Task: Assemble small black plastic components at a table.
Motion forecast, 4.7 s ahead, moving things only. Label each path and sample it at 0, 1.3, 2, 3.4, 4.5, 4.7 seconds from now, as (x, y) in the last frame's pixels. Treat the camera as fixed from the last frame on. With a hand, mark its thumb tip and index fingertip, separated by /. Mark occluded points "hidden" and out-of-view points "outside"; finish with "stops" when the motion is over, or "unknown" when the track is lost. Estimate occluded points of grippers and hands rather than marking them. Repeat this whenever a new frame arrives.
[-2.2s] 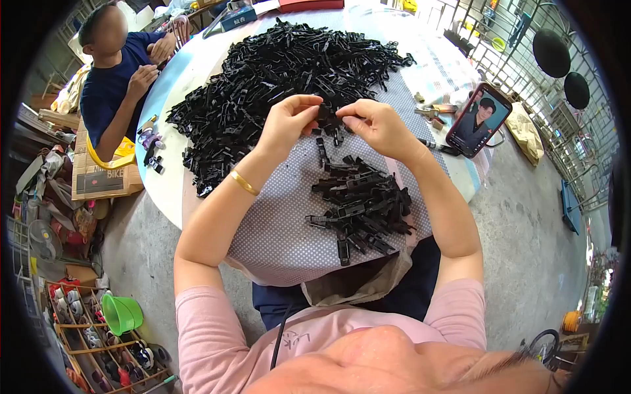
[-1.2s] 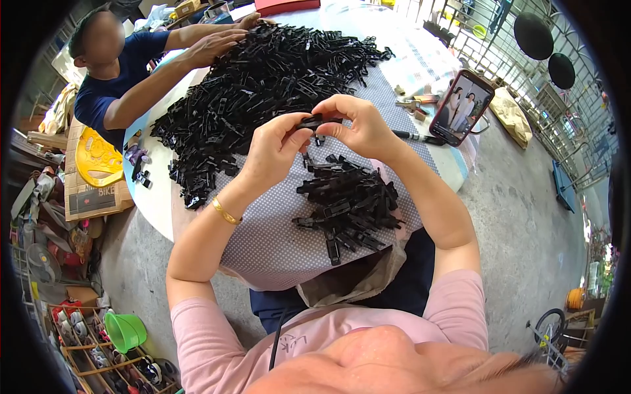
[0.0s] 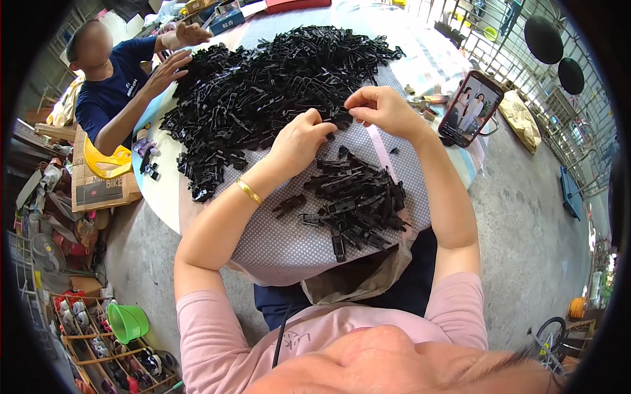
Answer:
black plastic clip: (329, 132) (323, 117) (330, 172) hidden hidden hidden
black plastic clip: hidden hidden hidden (330, 127) (319, 119) (313, 119)
left hand: (322, 140)/(332, 129) (309, 123)/(311, 103) (336, 184)/(345, 173) (325, 146)/(328, 137) (311, 122)/(318, 103) (305, 121)/(308, 98)
right hand: (352, 113)/(347, 109) (322, 127)/(316, 98) (354, 98)/(355, 96) (330, 115)/(329, 105) (331, 120)/(324, 109) (327, 124)/(321, 118)

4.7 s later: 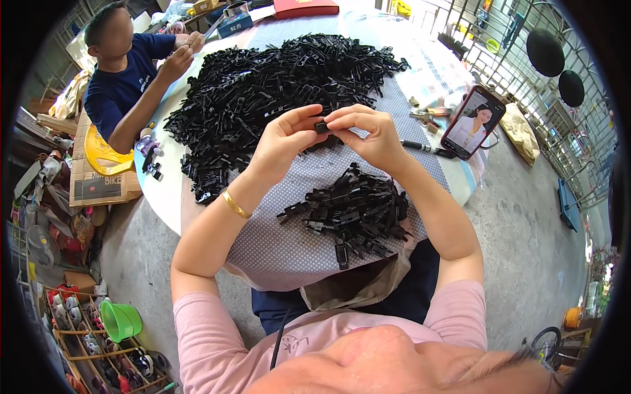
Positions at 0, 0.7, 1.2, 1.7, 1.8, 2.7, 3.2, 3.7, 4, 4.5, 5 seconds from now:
left hand: (314, 129)/(317, 107) (316, 131)/(315, 111) (320, 136)/(325, 109) (339, 150)/(332, 139) (335, 147)/(328, 136) (319, 127)/(319, 121) (313, 121)/(320, 122) (309, 117)/(319, 119) (318, 125)/(321, 120) (324, 139)/(328, 126) (318, 170)/(315, 173)
right hand: (335, 133)/(330, 127) (331, 135)/(329, 108) (350, 122)/(340, 110) (352, 112)/(336, 104) (344, 119)/(330, 113) (360, 120)/(359, 116) (344, 130)/(334, 120) (337, 126)/(335, 121) (337, 126)/(335, 118) (349, 115)/(340, 102) (324, 146)/(329, 134)

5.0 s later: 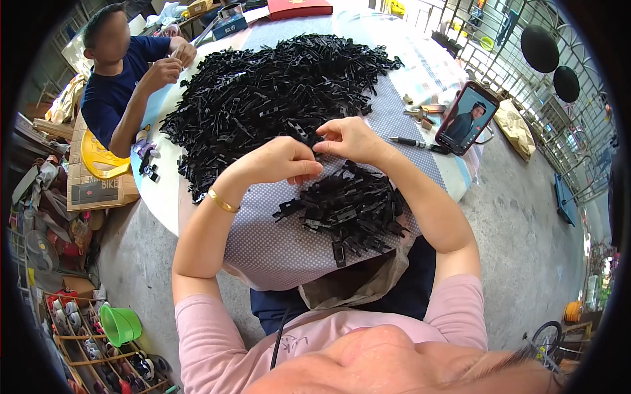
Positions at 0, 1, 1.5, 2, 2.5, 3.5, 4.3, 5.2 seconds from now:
left hand: (313, 168)/(311, 171) (313, 137)/(305, 120) (313, 137)/(315, 116) (308, 126)/(306, 108) (313, 132)/(314, 106) (313, 154)/(303, 148) (300, 122)/(309, 116) (307, 127)/(314, 121)
right hand: (319, 145)/(324, 132) (346, 112)/(334, 103) (330, 132)/(320, 122) (322, 135)/(319, 112) (327, 138)/(328, 119) (320, 135)/(318, 130) (351, 104)/(345, 96) (322, 134)/(319, 122)

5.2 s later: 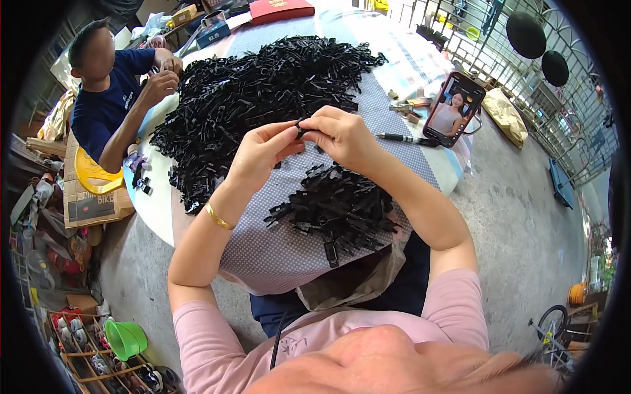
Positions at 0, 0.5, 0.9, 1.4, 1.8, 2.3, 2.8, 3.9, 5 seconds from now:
black plastic clip: (301, 129) (308, 129) (323, 163) hidden hidden hidden hidden hidden hidden
black plastic clip: hidden hidden hidden hidden (301, 137) (291, 127) (291, 132) (299, 130) hidden
left hand: (291, 131)/(298, 124) (298, 136)/(301, 125) (315, 175)/(323, 158) (311, 156)/(307, 145) (291, 149)/(290, 141) (297, 139)/(290, 115) (302, 143)/(292, 113) (292, 133)/(293, 115) (293, 123)/(298, 142)
right hand: (306, 137)/(302, 125) (307, 144)/(305, 124) (337, 113)/(335, 112) (316, 132)/(318, 127) (310, 140)/(309, 131) (327, 122)/(319, 117) (319, 140)/(324, 134) (304, 138)/(304, 121) (312, 136)/(312, 130)

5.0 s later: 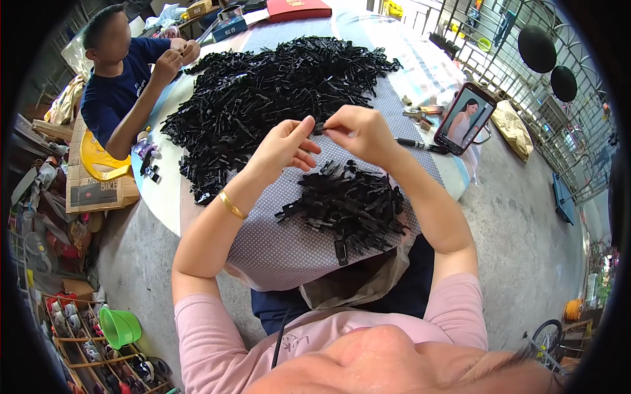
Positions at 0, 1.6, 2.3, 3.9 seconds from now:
black plastic clip: (319, 128) (307, 121) (315, 120) hidden
left hand: (310, 120)/(314, 140) (304, 130)/(308, 110) (308, 127)/(309, 106) (298, 114)/(308, 108)
right hand: (328, 135)/(329, 129) (318, 123)/(307, 120) (319, 133)/(316, 113) (351, 111)/(351, 107)

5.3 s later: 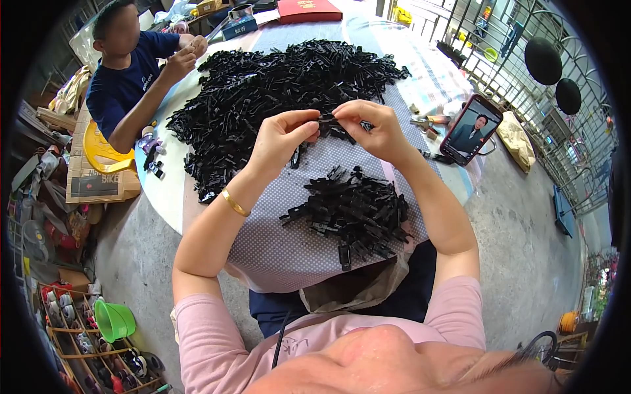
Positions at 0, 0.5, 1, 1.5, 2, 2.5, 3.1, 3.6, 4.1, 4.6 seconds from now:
black plastic clip: (326, 119) (326, 125) (331, 126) (327, 124) (325, 122) (322, 122) (317, 137) (323, 125) stops
right hand: (342, 123)/(336, 114) (330, 137)/(331, 129) (330, 138)/(329, 128) (331, 134)/(331, 125) (331, 134)/(331, 106) (332, 135)/(331, 123) (332, 145)/(333, 142) (336, 133)/(338, 131) (333, 135)/(335, 127) (333, 135)/(327, 119)

